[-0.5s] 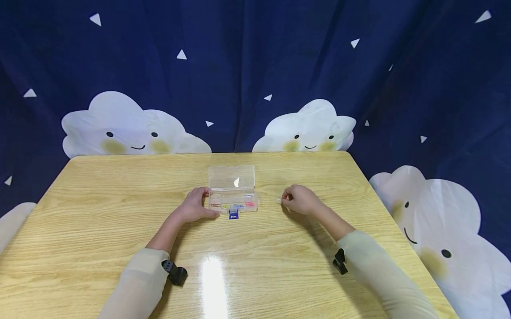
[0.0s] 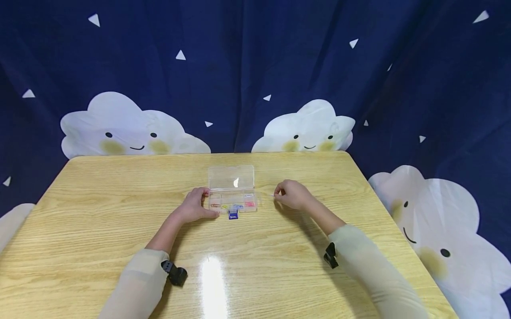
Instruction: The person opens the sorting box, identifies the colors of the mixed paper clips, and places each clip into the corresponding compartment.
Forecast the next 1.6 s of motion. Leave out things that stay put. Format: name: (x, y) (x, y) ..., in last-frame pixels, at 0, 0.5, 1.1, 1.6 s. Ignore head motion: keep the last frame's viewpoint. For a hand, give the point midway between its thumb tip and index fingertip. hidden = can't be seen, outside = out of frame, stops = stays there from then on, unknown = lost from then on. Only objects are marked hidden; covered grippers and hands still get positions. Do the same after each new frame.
small pale paper clip: (273, 196) (266, 192) (260, 191) (254, 188)
right hand: (277, 196) (270, 193) (264, 191) (259, 190)

